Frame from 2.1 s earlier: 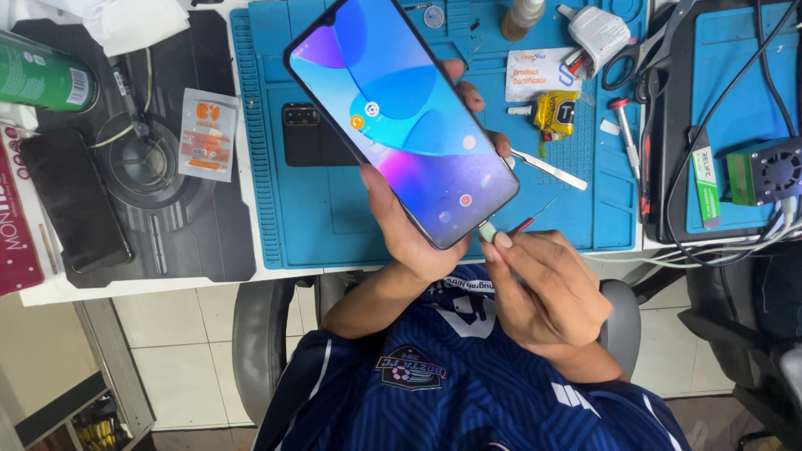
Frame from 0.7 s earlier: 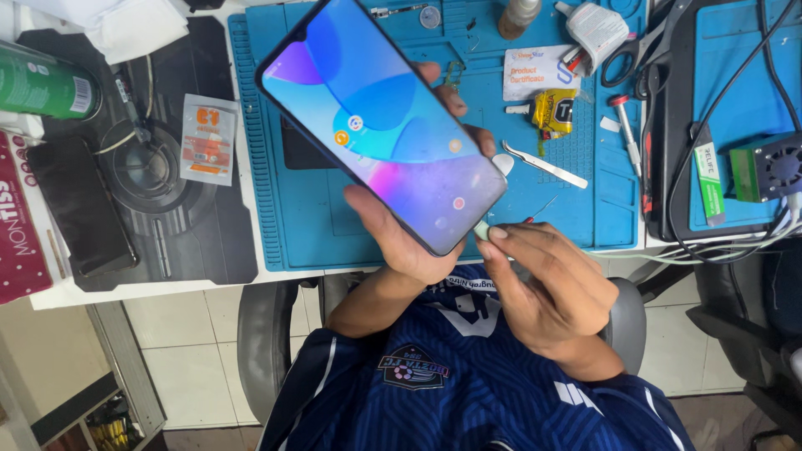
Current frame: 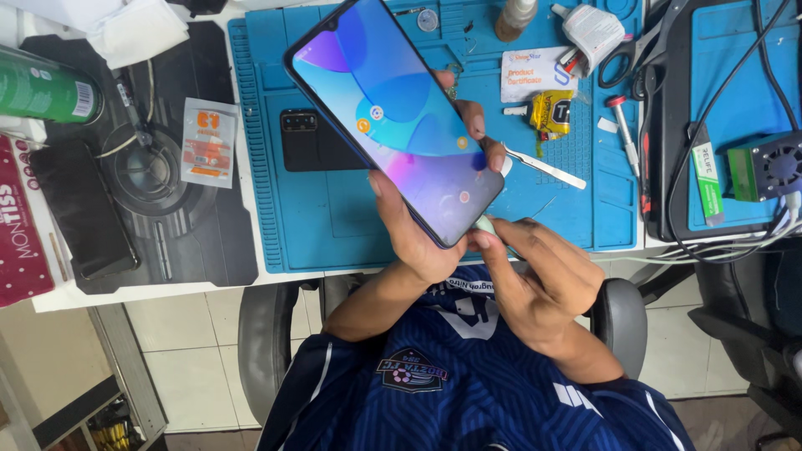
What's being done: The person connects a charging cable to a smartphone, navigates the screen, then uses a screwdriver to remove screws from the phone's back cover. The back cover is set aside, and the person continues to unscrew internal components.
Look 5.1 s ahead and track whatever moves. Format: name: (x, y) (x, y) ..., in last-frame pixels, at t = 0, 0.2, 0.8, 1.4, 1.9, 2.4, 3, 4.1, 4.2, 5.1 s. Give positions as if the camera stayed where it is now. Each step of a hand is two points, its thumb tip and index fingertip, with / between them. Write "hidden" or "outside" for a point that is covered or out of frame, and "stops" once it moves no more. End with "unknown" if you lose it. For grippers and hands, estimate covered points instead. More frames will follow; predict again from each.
blue smartphone: (395, 119) (400, 119) (442, 116) (466, 110) (451, 116) (449, 131) (464, 150) (504, 222) (505, 220) (505, 193)
pale green charging cable: (485, 225) (485, 226) (491, 236) (497, 252) (483, 252) (514, 250) (546, 268) (572, 293) (579, 278) (588, 224)
left hand: (360, 181)/(432, 97) (363, 182)/(442, 98) (381, 171)/(498, 86) (408, 120)/(489, 73) (398, 145)/(459, 91) (399, 126)/(477, 101) (418, 141)/(496, 134) (512, 263)/(513, 238) (509, 252)/(512, 227) (500, 203)/(507, 185)
right hand: (480, 228)/(494, 216) (477, 231)/(497, 220) (480, 236)/(497, 225) (529, 217)/(538, 165) (505, 214)/(500, 206) (513, 223)/(523, 205) (527, 226)/(532, 212) (545, 269)/(542, 243) (552, 248)/(544, 225) (548, 218)/(535, 184)

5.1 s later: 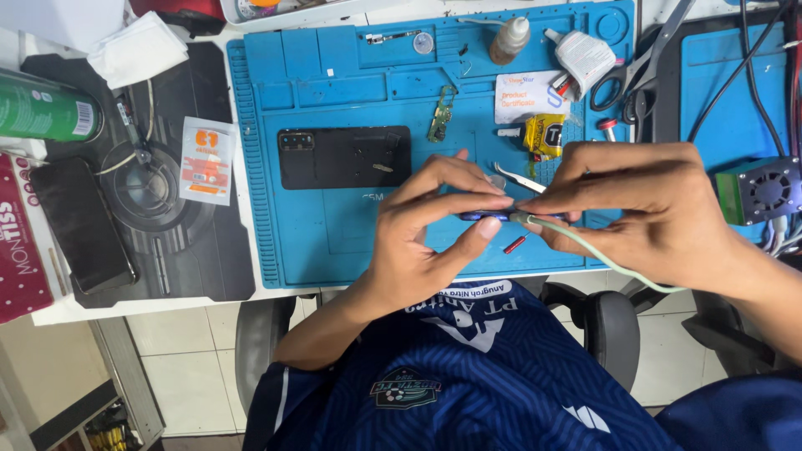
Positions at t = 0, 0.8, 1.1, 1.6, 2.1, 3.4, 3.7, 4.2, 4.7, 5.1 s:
blue smartphone: (501, 213) (507, 181) (509, 179) (509, 190) (509, 202) (509, 224) (512, 212) (523, 226) (541, 220) (504, 188)
pale green charging cable: (583, 244) (596, 206) (599, 198) (589, 214) (597, 224) (595, 251) (560, 342) (564, 364) (529, 370) (486, 319)
left hand: (497, 222)/(503, 205) (488, 193)/(504, 170) (489, 188)/(503, 180) (489, 198)/(503, 189) (479, 206)/(473, 195) (500, 236)/(494, 221) (507, 286)/(507, 269) (431, 308)/(414, 150) (467, 201)/(513, 179) (439, 178)/(524, 168)
right hand: (544, 238)/(531, 205) (544, 201)/(540, 172) (546, 200)/(542, 169) (539, 212)/(535, 180) (558, 210)/(539, 191) (554, 233)/(541, 208) (567, 288)/(566, 252) (592, 321)/(573, 285) (580, 314)/(561, 307) (547, 339)/(531, 324)

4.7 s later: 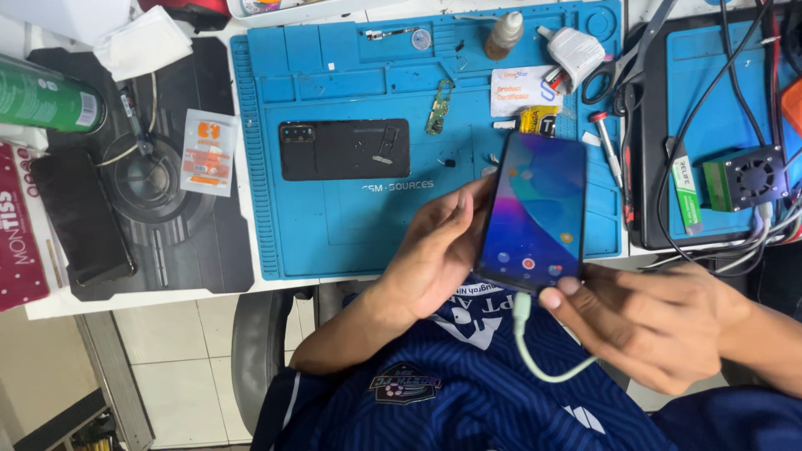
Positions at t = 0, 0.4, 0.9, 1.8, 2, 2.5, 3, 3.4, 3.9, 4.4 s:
blue smartphone: (535, 210) (499, 180) (522, 177) (501, 180) (491, 185) (434, 218) (424, 216) (432, 213) (425, 214) (459, 211)
pale green charging cable: (528, 356) (484, 307) (510, 282) (509, 302) (525, 306) (548, 236) (548, 236) (493, 211) (535, 241) (591, 282)
left hand: (464, 193)/(508, 175) (436, 173)/(518, 163) (458, 209)/(529, 162) (465, 205)/(452, 167) (468, 224)/(429, 144) (413, 256)/(417, 179) (419, 253)/(413, 181) (436, 250)/(426, 187) (425, 259)/(418, 184) (384, 237)/(354, 109)
right hand: (575, 300)/(557, 292) (544, 326)/(528, 310) (550, 286)/(585, 190) (541, 222)/(543, 195) (538, 215)/(532, 193) (457, 194)/(445, 184) (498, 193)/(490, 159) (504, 226)/(500, 211) (451, 254)/(433, 182) (507, 241)/(463, 191)

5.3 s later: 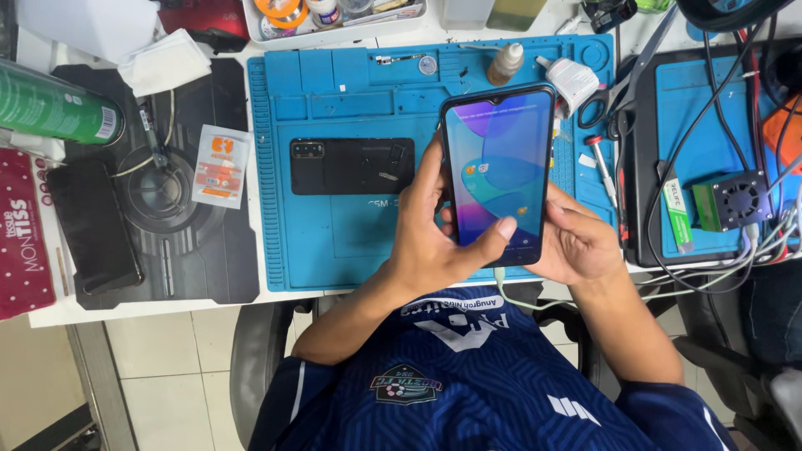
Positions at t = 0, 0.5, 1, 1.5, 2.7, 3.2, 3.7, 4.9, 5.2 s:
blue smartphone: (499, 175) (497, 171) (503, 157) (507, 160) (504, 168) (505, 170) (512, 168) (518, 183) (521, 186)
pale green charging cable: (504, 293) (496, 282) (500, 279) (500, 283) (492, 277) (493, 280) (497, 281) (503, 295) (515, 300)
left hand: (509, 219)/(457, 128) (494, 212)/(448, 117) (491, 218)/(442, 107) (506, 211)/(451, 113) (492, 199)/(455, 122) (493, 200)/(456, 122) (497, 202)/(465, 122) (487, 192)/(478, 138) (485, 190)/(473, 146)
right hand: (552, 205)/(497, 171) (550, 200)/(498, 163) (522, 259)/(507, 151) (513, 269)/(517, 152) (508, 273)/(511, 159) (514, 277)/(517, 159) (521, 276)/(522, 158) (547, 280)/(524, 168) (563, 270)/(516, 175)

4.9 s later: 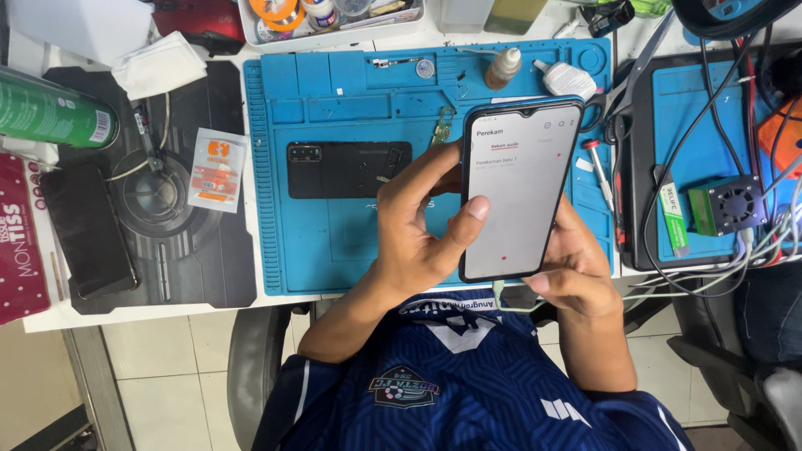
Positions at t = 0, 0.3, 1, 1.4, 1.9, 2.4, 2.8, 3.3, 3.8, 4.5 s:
blue smartphone: (516, 190) (519, 194) (520, 208) (513, 209) (516, 206) (524, 196) (500, 188) (484, 189) (472, 188) (470, 191)
pale green charging cable: (500, 302) (512, 308) (508, 305) (501, 293) (499, 294) (501, 302) (487, 292) (478, 277) (607, 291) (604, 291)
left hand: (485, 200)/(477, 146) (483, 199)/(471, 154) (472, 182)/(468, 188) (460, 175)/(456, 179) (500, 195)/(471, 160) (500, 203)/(473, 152) (512, 188)/(450, 119) (516, 174)/(445, 118) (527, 196)/(440, 113) (519, 198)/(444, 121)
right hand: (544, 287)/(522, 175) (560, 278)/(514, 182) (545, 295)/(515, 186) (522, 300)/(526, 188) (523, 297)/(527, 188) (541, 291)/(525, 181) (524, 281)/(516, 178) (498, 276)/(504, 186) (485, 272)/(487, 203) (477, 272)/(480, 205)

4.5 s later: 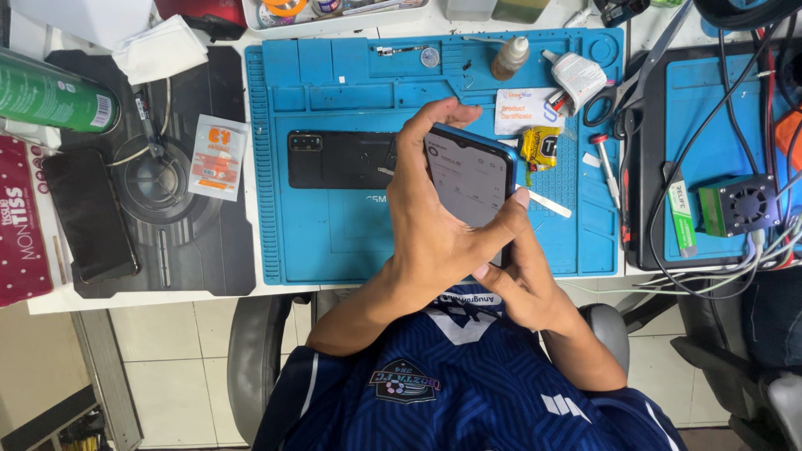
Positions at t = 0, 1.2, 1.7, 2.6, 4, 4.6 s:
blue smartphone: (472, 185) (481, 185) (483, 185) (479, 186) (503, 196) (490, 197)
pale green charging cable: (608, 293) (609, 291) (609, 290) (611, 291) (500, 303) (507, 306)
left hand: (522, 196)/(446, 113) (527, 213)/(434, 105) (531, 213)/(432, 104) (530, 202)/(428, 112) (499, 266)/(463, 113) (472, 199)/(434, 108)
right hand: (478, 269)/(484, 199) (503, 278)/(487, 208) (505, 281)/(493, 207) (489, 279)/(515, 194) (488, 297)/(511, 167) (496, 285)/(504, 181)

